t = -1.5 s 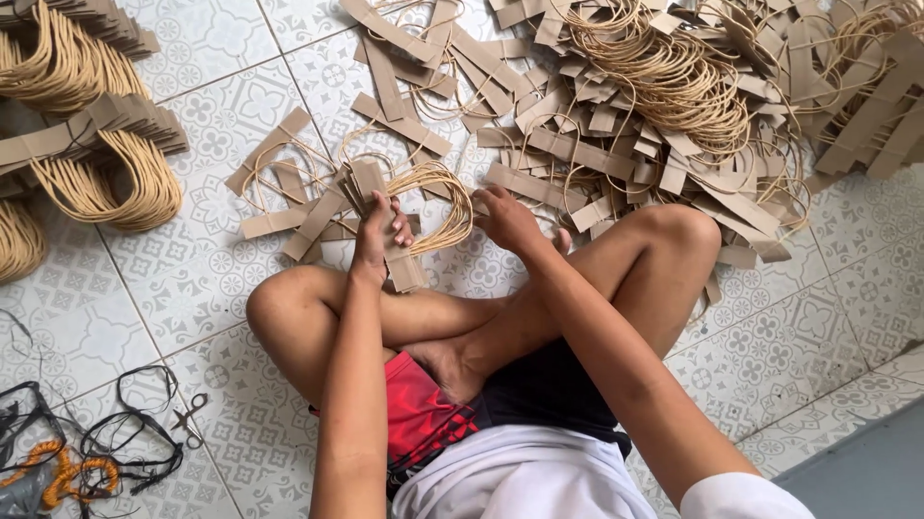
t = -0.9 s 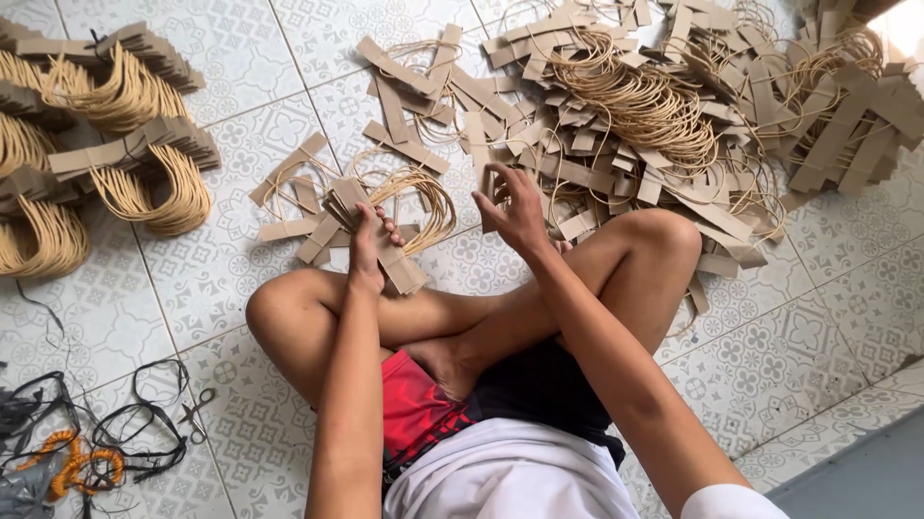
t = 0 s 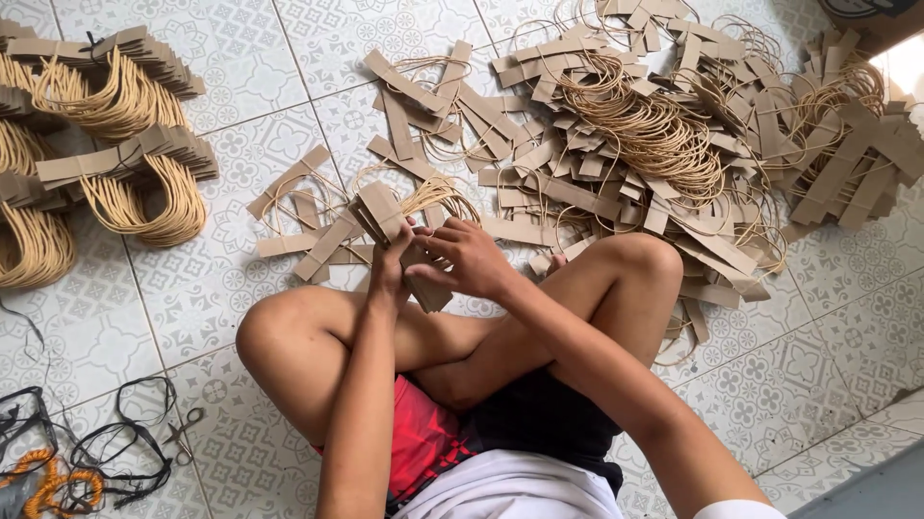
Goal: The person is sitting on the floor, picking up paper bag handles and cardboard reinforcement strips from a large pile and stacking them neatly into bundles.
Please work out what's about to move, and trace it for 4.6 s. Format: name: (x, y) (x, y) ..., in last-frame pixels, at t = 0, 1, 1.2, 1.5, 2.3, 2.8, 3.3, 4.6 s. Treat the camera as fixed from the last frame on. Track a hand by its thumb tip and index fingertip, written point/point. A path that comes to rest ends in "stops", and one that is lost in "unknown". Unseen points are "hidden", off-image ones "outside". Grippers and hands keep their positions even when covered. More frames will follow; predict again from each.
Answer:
stack of paper bag handles: (407, 238) (421, 248) (421, 245) (409, 240) (378, 232) (400, 237) (417, 243) (407, 245)
paper handle with cardboard strip: (520, 231) (520, 231) (520, 231) (520, 231) (440, 247) (422, 232) hidden hidden
left hand: (404, 223)/(411, 222) (416, 225)/(425, 236) (419, 227)/(424, 237) (399, 216)/(408, 235) (346, 214)/(369, 226) (369, 215)/(403, 230) (421, 231)/(425, 238) (394, 222)/(411, 240)
right hand: (409, 267)/(414, 244) (450, 239)/(451, 216) (460, 221)/(460, 230) (444, 220)/(457, 226) (470, 191)/(463, 193) (460, 190)/(454, 187) (427, 239)/(434, 180) (441, 221)/(442, 210)

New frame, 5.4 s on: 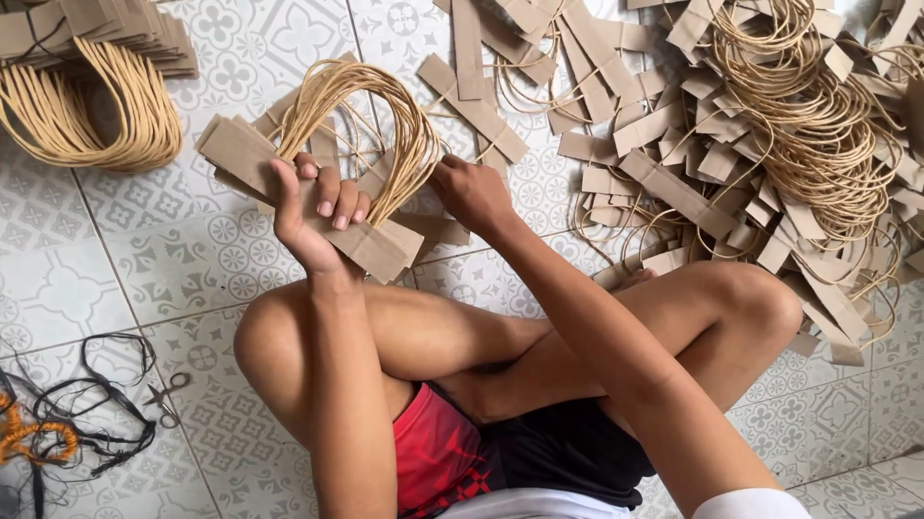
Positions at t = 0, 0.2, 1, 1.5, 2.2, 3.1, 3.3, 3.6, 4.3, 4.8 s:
stack of paper bag handles: (329, 180) (330, 182) (400, 191) (425, 203) (448, 239) (476, 257) (483, 260) (486, 260) (454, 239) (444, 240)
paper handle with cardboard strip: (472, 111) (486, 111) (515, 219) (448, 209) hidden hidden hidden hidden hidden hidden
left hand: (266, 171)/(304, 174) (269, 171)/(305, 175) (363, 167)/(394, 177) (363, 192)/(423, 170) (417, 228)/(454, 217) (495, 270)/(481, 253) (504, 288)/(505, 251) (510, 296)/(512, 251) (465, 232)/(467, 230) (439, 211)/(450, 232)
right hand: (433, 177)/(436, 178) (455, 167)/(455, 160) (650, 164)/(627, 169) (525, 186)/(532, 157) (494, 196)/(487, 176) (460, 232)/(487, 155) (464, 220)/(472, 174) (460, 229)/(470, 183) (482, 234)/(513, 141) (499, 207)/(503, 202)

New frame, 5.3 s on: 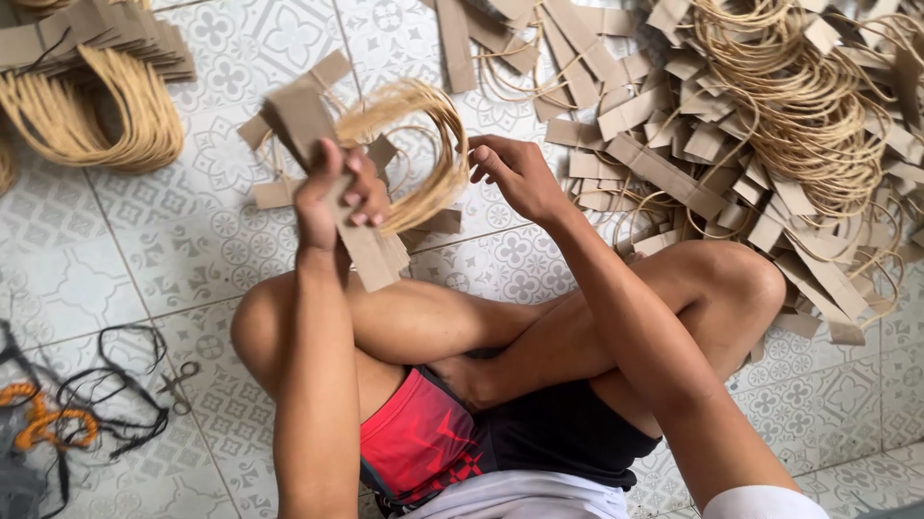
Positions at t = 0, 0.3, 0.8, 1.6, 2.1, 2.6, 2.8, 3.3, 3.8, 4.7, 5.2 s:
stack of paper bag handles: (357, 173) (269, 189) (315, 190) (354, 171) (374, 171) (377, 176) (383, 185) (414, 217) (405, 213) (297, 163) (311, 164)
paper handle with cardboard strip: (430, 221) (413, 216) (451, 204) (523, 110) (390, 171) hidden hidden hidden hidden hidden hidden
paper handle with cardboard strip: (280, 193) (280, 193) (280, 193) (280, 193) (280, 193) (280, 193) (280, 193) (280, 193) (280, 193) (280, 193) (364, 120)
left hand: (318, 144)/(349, 166) (206, 169)/(248, 184) (266, 171)/(299, 183) (339, 173)/(343, 156) (368, 180)/(370, 149) (385, 182)/(384, 153) (391, 187)/(392, 170) (424, 205)/(423, 217) (399, 189)/(408, 206) (230, 152)/(269, 152) (260, 145)/(295, 148)
right hand: (474, 145)/(460, 144) (449, 213)/(429, 186) (468, 165)/(469, 121) (608, 74)/(623, 43) (447, 179)/(457, 157) (422, 201)/(441, 164) (426, 195)/(463, 134) (476, 184)/(451, 165) (469, 189)/(466, 184) (433, 205)/(425, 175) (489, 138)/(495, 141)

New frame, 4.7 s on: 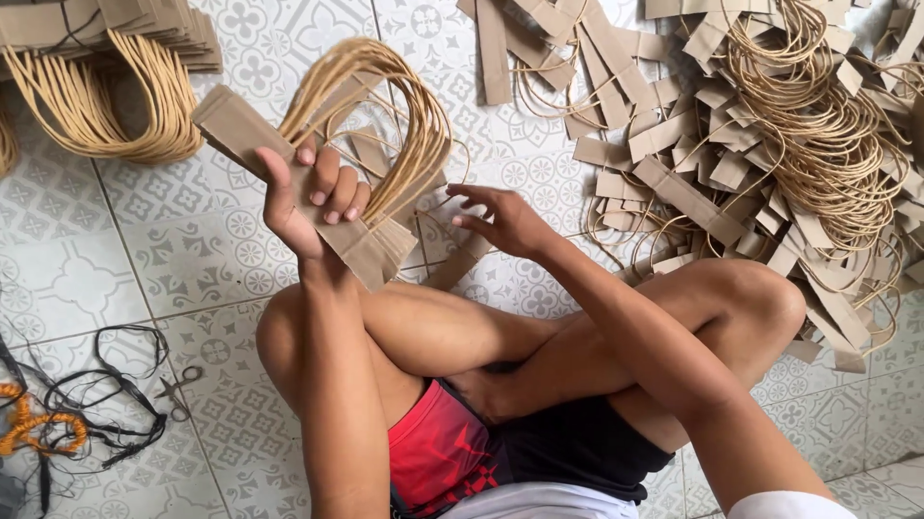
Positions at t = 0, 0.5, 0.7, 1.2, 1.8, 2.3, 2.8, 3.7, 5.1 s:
stack of paper bag handles: (329, 173) (342, 173) (340, 173) (383, 180) (403, 193) (439, 230) (450, 230) (473, 279) (507, 209)
paper handle with cardboard strip: (416, 193) (472, 158) (509, 151) (451, 182) (403, 195) hidden hidden hidden hidden
left hand: (259, 157)/(303, 161) (289, 152)/(328, 156) (277, 153)/(315, 156) (360, 162)/(373, 157) (400, 182)/(406, 169) (429, 190)/(447, 232) (448, 198)/(460, 232) (490, 275)/(476, 275) (456, 220)/(454, 187)
right hand: (457, 220)/(449, 187) (530, 160)/(538, 165) (571, 142)/(580, 152) (561, 150)/(580, 152) (469, 196)/(504, 165) (495, 199)/(479, 189) (483, 231)/(482, 138) (475, 273)/(482, 208) (594, 132)/(607, 188)

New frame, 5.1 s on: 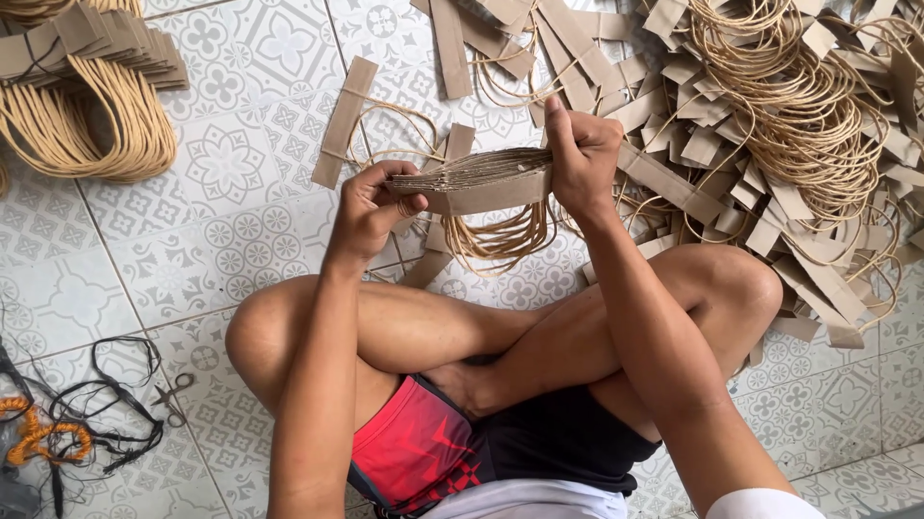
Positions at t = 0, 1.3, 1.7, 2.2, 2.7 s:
stack of paper bag handles: (474, 190) (461, 179) (448, 147) (443, 155) (477, 243)
left hand: (425, 205)/(421, 172) (432, 195)/(411, 161) (409, 175)/(382, 151) (402, 179)/(380, 163) (462, 248)/(468, 207)
right hand: (552, 106)/(572, 162) (539, 109)/(535, 171) (496, 145)/(502, 112) (501, 138)/(508, 122) (492, 189)/(486, 157)

